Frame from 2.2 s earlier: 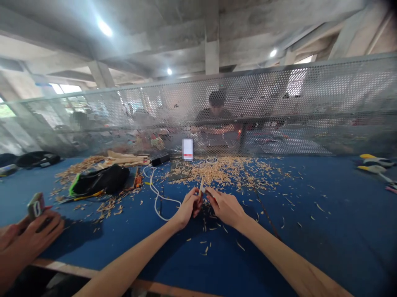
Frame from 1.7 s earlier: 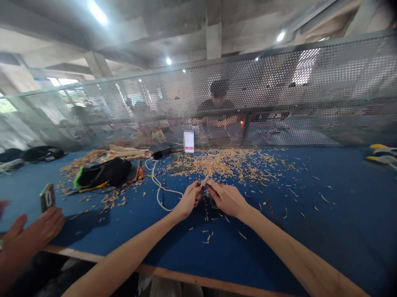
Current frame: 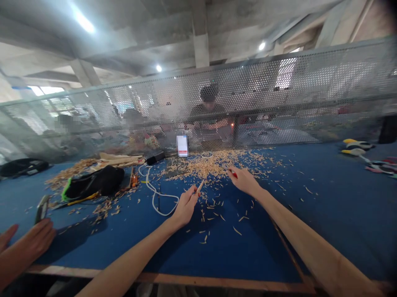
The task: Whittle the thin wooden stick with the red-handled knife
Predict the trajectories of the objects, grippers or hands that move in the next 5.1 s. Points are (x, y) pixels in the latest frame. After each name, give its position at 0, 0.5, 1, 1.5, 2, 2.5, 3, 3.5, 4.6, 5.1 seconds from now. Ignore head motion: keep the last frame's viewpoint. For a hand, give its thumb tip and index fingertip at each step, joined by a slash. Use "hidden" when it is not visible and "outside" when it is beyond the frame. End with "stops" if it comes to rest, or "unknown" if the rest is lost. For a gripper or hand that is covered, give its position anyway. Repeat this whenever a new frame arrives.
red-handled knife: (232, 172) (222, 179) (223, 179) (219, 182) (216, 187) (215, 187) (218, 185) (211, 184) (214, 191) (244, 169)
thin wooden stick: hidden (203, 190) (202, 190) (204, 192) (203, 193) (203, 192) (204, 190) (200, 187) (201, 189) (193, 187)
right hand: (225, 173)/(225, 174) (207, 179)/(211, 185) (208, 180)/(212, 185) (205, 185)/(209, 188) (207, 184)/(208, 188) (206, 184)/(212, 191) (211, 181)/(212, 186) (208, 184)/(209, 187) (208, 190)/(209, 187) (235, 168)/(237, 170)

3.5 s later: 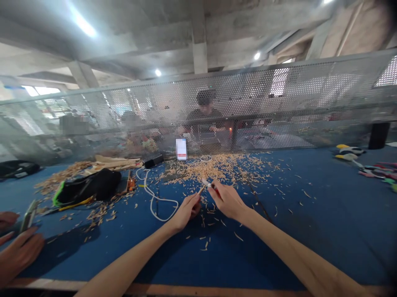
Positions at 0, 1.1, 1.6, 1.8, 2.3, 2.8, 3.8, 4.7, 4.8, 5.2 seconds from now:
red-handled knife: (213, 187) (215, 195) (244, 173) (244, 167) (211, 195) (242, 170) (210, 198) (249, 165) (244, 160) (238, 154)
thin wooden stick: (201, 191) (202, 193) (194, 191) (192, 189) (199, 192) (196, 191) (201, 193) hidden hidden hidden
left hand: (202, 192)/(197, 203) (203, 193)/(195, 208) (193, 191)/(189, 206) (195, 191)/(191, 203) (200, 195)/(195, 207) (197, 195)/(193, 208) (205, 200)/(197, 204) (205, 199)/(197, 205) (205, 198)/(197, 205) (203, 193)/(196, 200)
right hand: (209, 188)/(210, 190) (209, 194)/(210, 190) (236, 172)/(238, 174) (240, 168)/(240, 171) (204, 196)/(207, 198) (238, 169)/(240, 174) (204, 201)/(208, 200) (248, 167)/(247, 166) (245, 162)/(243, 161) (235, 155)/(236, 153)

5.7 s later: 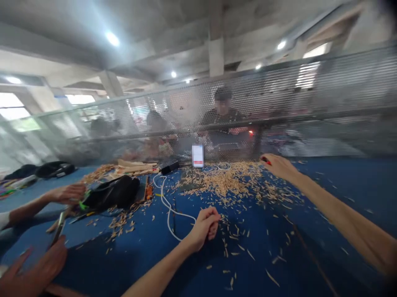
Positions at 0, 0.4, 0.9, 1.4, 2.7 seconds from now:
red-handled knife: (267, 161) (268, 214) (251, 225) (246, 222) (258, 212)
thin wooden stick: hidden (242, 225) (231, 216) (224, 210) (224, 216)
left hand: (223, 215)/(215, 220) (234, 236)/(233, 230) (231, 218)/(230, 216) (233, 220)/(230, 222) (227, 214)/(221, 228)
right hand: (261, 160)/(262, 160) (250, 206)/(244, 203) (237, 222)/(237, 222) (239, 222)/(234, 214) (250, 208)/(252, 211)

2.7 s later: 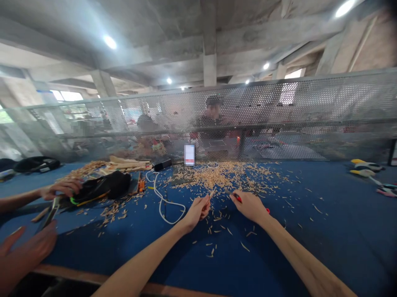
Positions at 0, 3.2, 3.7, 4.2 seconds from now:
red-handled knife: (238, 198) (247, 187) (222, 203) (239, 190)
left hand: (211, 194)/(207, 207) (215, 202)/(214, 208) stops
right hand: (232, 195)/(233, 199) (236, 185)/(237, 190) (216, 204)/(217, 204) (230, 191)/(232, 193)

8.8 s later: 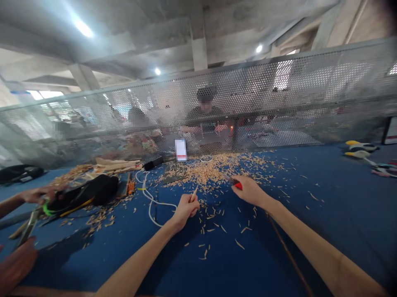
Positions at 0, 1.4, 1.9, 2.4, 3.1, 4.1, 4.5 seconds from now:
red-handled knife: (238, 185) (220, 206) (223, 208) (228, 196) (226, 197) (219, 203) (221, 205)
thin wooden stick: (194, 195) (206, 210) (208, 205) (210, 200) (210, 199) (206, 199) (207, 203)
left hand: (203, 205)/(191, 205) (206, 221)/(202, 220) unknown
right hand: (232, 184)/(233, 186) (215, 208)/(209, 202) (216, 208)/(216, 213) (219, 193)/(225, 201) (217, 194)/(220, 198) (212, 205)/(217, 207) (213, 205)/(218, 205)

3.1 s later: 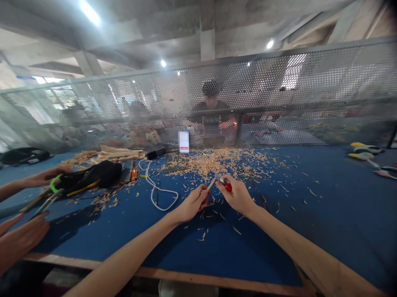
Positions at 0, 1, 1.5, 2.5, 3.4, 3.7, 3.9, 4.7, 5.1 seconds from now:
red-handled knife: (226, 185) (219, 192) (221, 193) (223, 188) (219, 193) (221, 194) (223, 190) (213, 193) (214, 191)
left hand: (210, 188)/(208, 196) (209, 190)/(207, 197) (208, 191)/(206, 197) (211, 191)/(205, 197) (213, 198)/(212, 204) (213, 201)/(211, 209) (212, 202)/(211, 208) (213, 195)/(207, 201) (216, 206)/(207, 201)
right hand: (218, 182)/(221, 186) (212, 192)/(217, 196) (213, 193)/(217, 194) (219, 185)/(226, 188) (211, 194)/(218, 197) (213, 196)/(220, 199) (215, 190)/(222, 192) (209, 195)/(209, 195) (210, 192)/(212, 191)

